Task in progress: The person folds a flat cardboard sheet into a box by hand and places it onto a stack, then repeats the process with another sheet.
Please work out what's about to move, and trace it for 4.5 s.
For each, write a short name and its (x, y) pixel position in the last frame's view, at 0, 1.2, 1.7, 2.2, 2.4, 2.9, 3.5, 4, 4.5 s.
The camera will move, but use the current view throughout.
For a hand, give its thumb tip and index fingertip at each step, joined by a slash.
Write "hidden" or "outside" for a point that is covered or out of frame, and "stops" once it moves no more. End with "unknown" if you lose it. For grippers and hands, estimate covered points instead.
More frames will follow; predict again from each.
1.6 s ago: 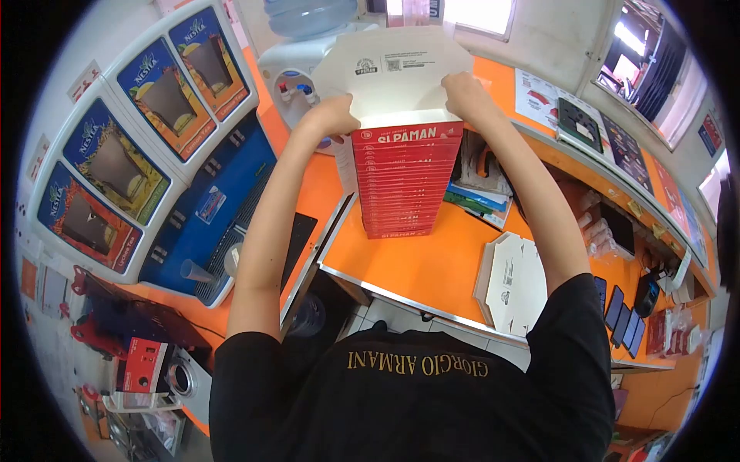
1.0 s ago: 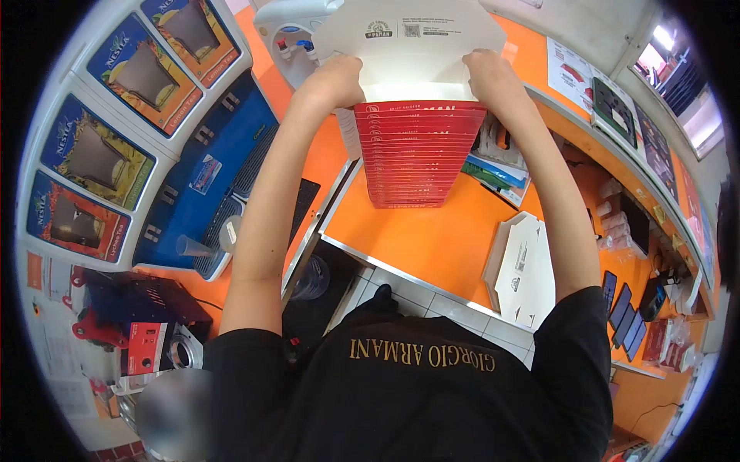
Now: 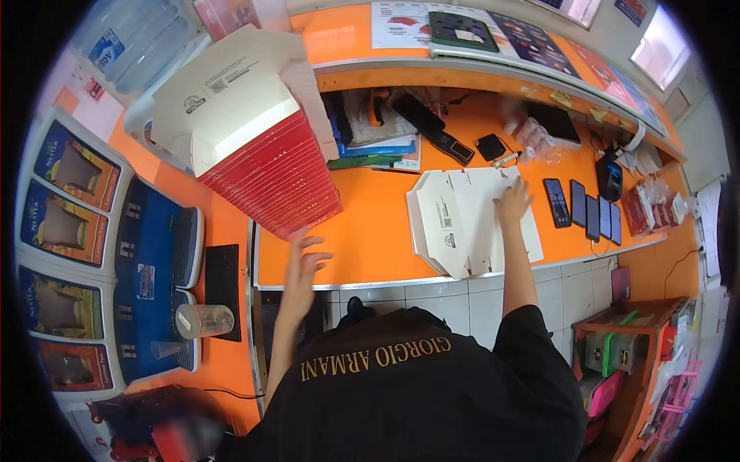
red and white cardboard food box: (474, 219) (467, 257) (435, 263) (433, 272) (462, 318) (456, 325) (472, 257) (458, 254) (442, 295)
left hand: (310, 251)/(307, 225) (422, 262)/(423, 246) (456, 289)/(456, 267) (452, 305)/(449, 271) (446, 353)/(453, 321) (440, 344)/(448, 338) (400, 290)/(365, 254) (414, 284)/(421, 273) (437, 270)/(433, 257)
right hand: (494, 200)/(514, 176) (453, 345)/(456, 331) (470, 313)/(482, 302) (482, 300)/(476, 285) (473, 297)/(466, 281) (463, 329)/(462, 313) (531, 264)/(534, 247) (442, 332)/(439, 305) (465, 311)/(482, 279)

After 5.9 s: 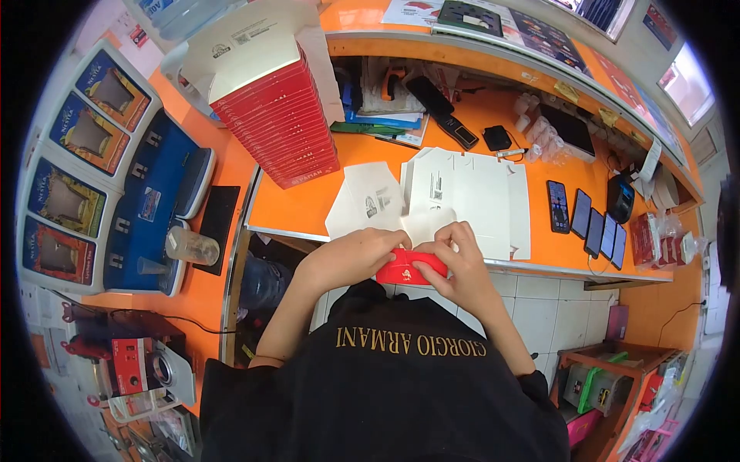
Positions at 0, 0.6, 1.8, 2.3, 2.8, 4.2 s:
red and white cardboard food box: (407, 237) (417, 214) (326, 162) (276, 168) (249, 33) (256, 62)
left hand: (391, 253)/(400, 245) (402, 241)/(417, 235) (249, 191)/(274, 160) (218, 144)/(237, 140) (198, 45)/(209, 57) (206, 84)/(209, 72)
right hand: (420, 264)/(421, 249) (425, 254)/(426, 250) (383, 211)/(400, 128) (335, 91)/(323, 108) outside (300, 26)/(297, 22)

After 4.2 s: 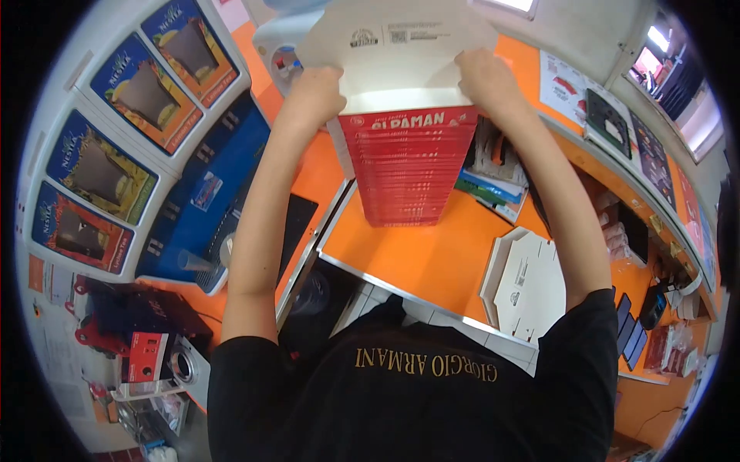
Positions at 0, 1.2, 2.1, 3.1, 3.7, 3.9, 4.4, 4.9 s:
red and white cardboard food box: (404, 90) (405, 91) (393, 102) (393, 103) (392, 105) (392, 105) (404, 118) (400, 165)
stack of nested red boxes: (407, 176) (407, 176) (407, 176) (407, 176) (407, 176) (407, 176) (390, 149) (399, 172)
left hand: (334, 92)/(338, 75) (335, 102)/(336, 88) (333, 115)/(338, 83) (356, 150)/(350, 143) (332, 92)/(335, 93) (317, 114)/(331, 108) (343, 141)/(358, 138) (324, 199)/(340, 190)
right hand: (470, 71)/(463, 62) (466, 87)/(460, 78) (464, 94)/(453, 81) (448, 150)/(454, 141) (444, 131)/(453, 128) (459, 96)/(468, 102) (485, 123)/(461, 125) (525, 176)/(539, 164)

